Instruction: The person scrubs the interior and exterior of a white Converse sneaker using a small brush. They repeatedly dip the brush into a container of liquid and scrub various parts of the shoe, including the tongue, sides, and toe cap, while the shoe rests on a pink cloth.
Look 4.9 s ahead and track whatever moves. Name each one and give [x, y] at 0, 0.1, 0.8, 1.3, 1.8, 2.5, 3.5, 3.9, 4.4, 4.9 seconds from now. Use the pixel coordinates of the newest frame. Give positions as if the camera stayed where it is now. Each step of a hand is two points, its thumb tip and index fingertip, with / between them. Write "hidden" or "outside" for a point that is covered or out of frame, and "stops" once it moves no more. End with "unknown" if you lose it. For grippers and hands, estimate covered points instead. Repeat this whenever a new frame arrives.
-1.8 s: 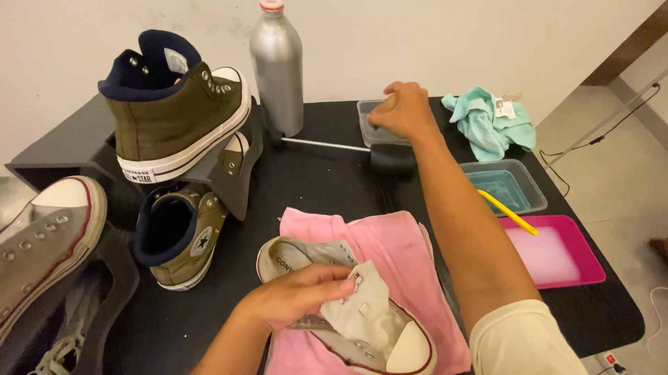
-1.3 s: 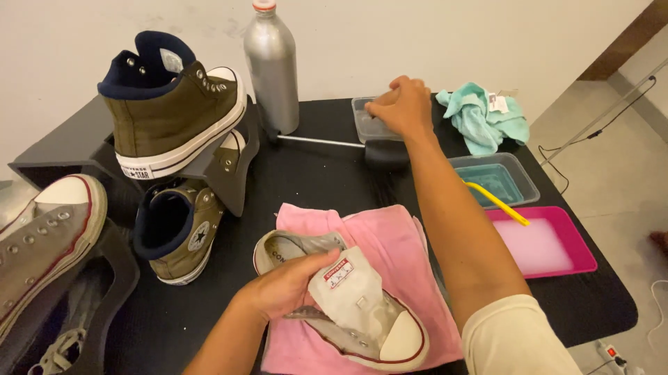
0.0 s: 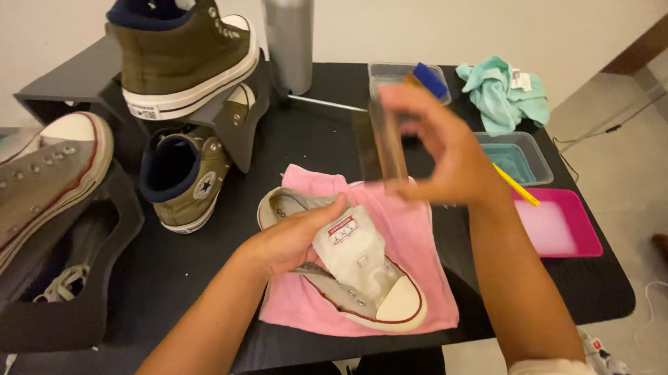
white low-top Converse sneaker: [342, 260] [341, 261] [336, 260] [336, 256] [338, 260] [338, 256] [342, 253] [344, 251] [341, 241] [329, 222]
wooden brush with black bristles: [381, 146] [377, 188] [363, 252] [364, 234] [364, 226] [371, 235] [397, 248] [403, 266] [388, 224] [351, 214]
left hand: [342, 197]/[368, 229] [342, 196]/[363, 229] [327, 175]/[349, 219] [325, 171]/[360, 215] [324, 174]/[370, 206] [309, 166]/[372, 218] [320, 175]/[375, 208] [315, 182]/[366, 206] [299, 176]/[357, 194] [264, 174]/[341, 180]
right hand: [388, 188]/[388, 102] [383, 233]/[366, 148] [377, 303]/[342, 233] [384, 268]/[345, 230] [382, 257]/[347, 221] [375, 265]/[356, 241] [399, 273]/[408, 231] [408, 296]/[401, 248] [395, 245]/[393, 216] [365, 230]/[351, 203]

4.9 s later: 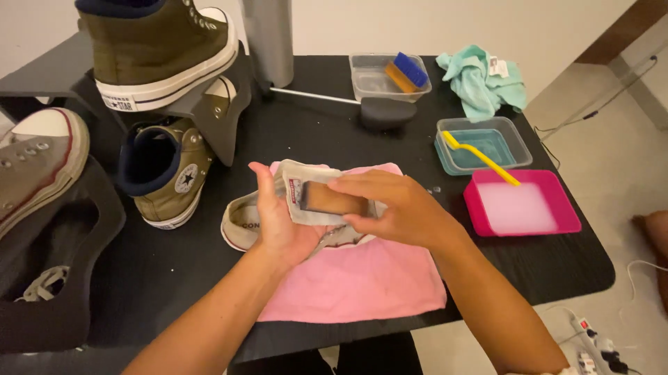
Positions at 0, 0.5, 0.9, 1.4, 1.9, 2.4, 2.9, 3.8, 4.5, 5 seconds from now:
white low-top Converse sneaker: [313, 208] [304, 199] [305, 201] [306, 198] [305, 199] [305, 197] [303, 199] [305, 197] stops
wooden brush with black bristles: [334, 199] [344, 183] [346, 184] [339, 205] [347, 200] [354, 195] [353, 182] [324, 194] [321, 202] [321, 198]
left hand: [245, 163]/[323, 167] [242, 159]/[321, 159] [248, 155]/[325, 159] [256, 161]/[327, 165] [256, 161]/[327, 162] [257, 160]/[331, 163] [255, 157]/[335, 166] [270, 149]/[346, 159] [291, 161]/[344, 167] [304, 164]/[346, 168]
right hand: [349, 215]/[333, 187] [366, 195]/[340, 174] [336, 204]/[336, 171] [328, 226]/[328, 190] [336, 223]/[333, 191] [343, 217]/[341, 186] [341, 203]/[342, 170] [318, 229]/[314, 191] [322, 240]/[317, 209] [320, 238]/[321, 208]

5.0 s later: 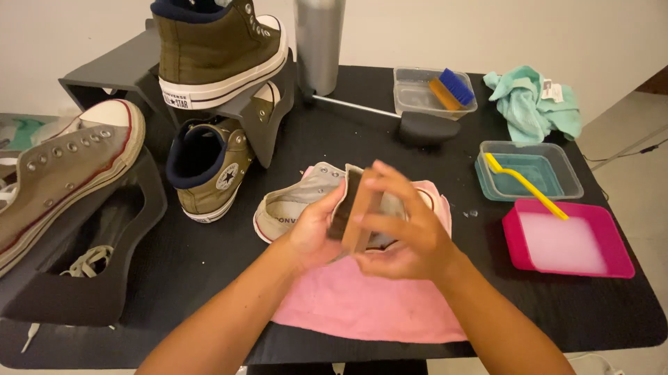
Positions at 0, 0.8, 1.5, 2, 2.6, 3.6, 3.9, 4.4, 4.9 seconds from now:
wooden brush with black bristles: [355, 211] [364, 218] [363, 219] [367, 213] [396, 192] [379, 206] [387, 199] [371, 202] [389, 213]
left hand: [342, 175]/[383, 184] [337, 181]/[365, 187] [308, 157]/[382, 181] [304, 164]/[377, 185] [307, 162]/[378, 179] [312, 167]/[369, 181] [307, 161]/[380, 177] stops
right hand: [349, 252]/[355, 222] [352, 242]/[353, 210] [352, 245]/[354, 211] [353, 237]/[363, 200] [376, 209]/[396, 177] [370, 229]/[379, 191] [391, 214]/[390, 185] [372, 221]/[369, 188] [387, 232]/[380, 203]

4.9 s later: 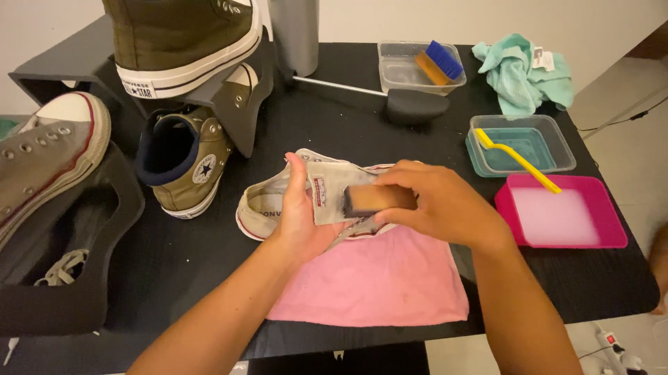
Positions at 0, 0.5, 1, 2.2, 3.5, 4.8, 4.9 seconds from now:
wooden brush with black bristles: [378, 199] [362, 185] [364, 200] [361, 190] [357, 187] [366, 190] [364, 183]
right hand: [377, 218]/[368, 189] [366, 207]/[363, 169] [370, 217]/[361, 186] [360, 206]/[360, 175] [355, 203]/[355, 173] [370, 204]/[361, 177] [367, 197]/[361, 169]

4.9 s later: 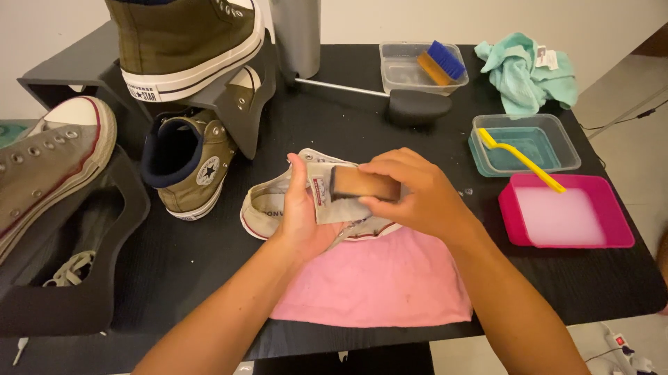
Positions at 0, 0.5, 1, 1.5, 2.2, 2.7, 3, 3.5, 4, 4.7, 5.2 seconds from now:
wooden brush with black bristles: [364, 183] [369, 184] [381, 179] [425, 197] [403, 187] [411, 173] [405, 178] [423, 155] [454, 120] [557, 130] [533, 144]
left hand: [287, 152]/[354, 163] [288, 155]/[357, 161] [289, 152]/[358, 158] [289, 152]/[351, 160] [290, 151]/[355, 159] [291, 152]/[355, 161] [292, 152]/[355, 159] [294, 151]/[354, 158] [328, 195]/[324, 171] [355, 213]/[349, 202] [365, 218]/[341, 216]
right hand: [367, 197]/[361, 170] [373, 198]/[363, 171] [385, 194]/[376, 166] [430, 214]/[409, 188] [407, 203]/[392, 176] [410, 185]/[402, 161] [411, 190]/[399, 168] [418, 166]/[417, 139] [448, 128]/[466, 103] [559, 142]/[570, 124] [538, 158]/[546, 145]

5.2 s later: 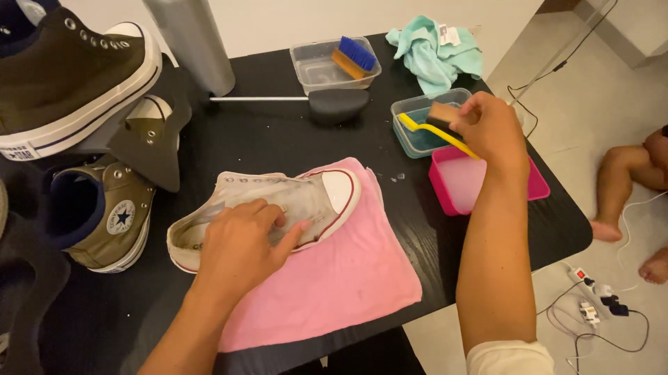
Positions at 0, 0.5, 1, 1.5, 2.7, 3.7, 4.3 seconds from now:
wooden brush with black bristles: [449, 119] [457, 99] [469, 99] [467, 101] [468, 107] [464, 107] [431, 80]
left hand: [301, 226]/[278, 229] [301, 221]/[279, 221] [299, 215]/[279, 216] [298, 215]/[277, 216] [297, 216]/[276, 226] [250, 198]/[225, 219] [288, 274]/[271, 245]
right hand: [456, 131]/[461, 117] [458, 111]/[469, 104] [464, 122]/[473, 107] [461, 122]/[469, 105] [464, 121]/[475, 108] [461, 120]/[467, 115] [431, 96]/[445, 58]

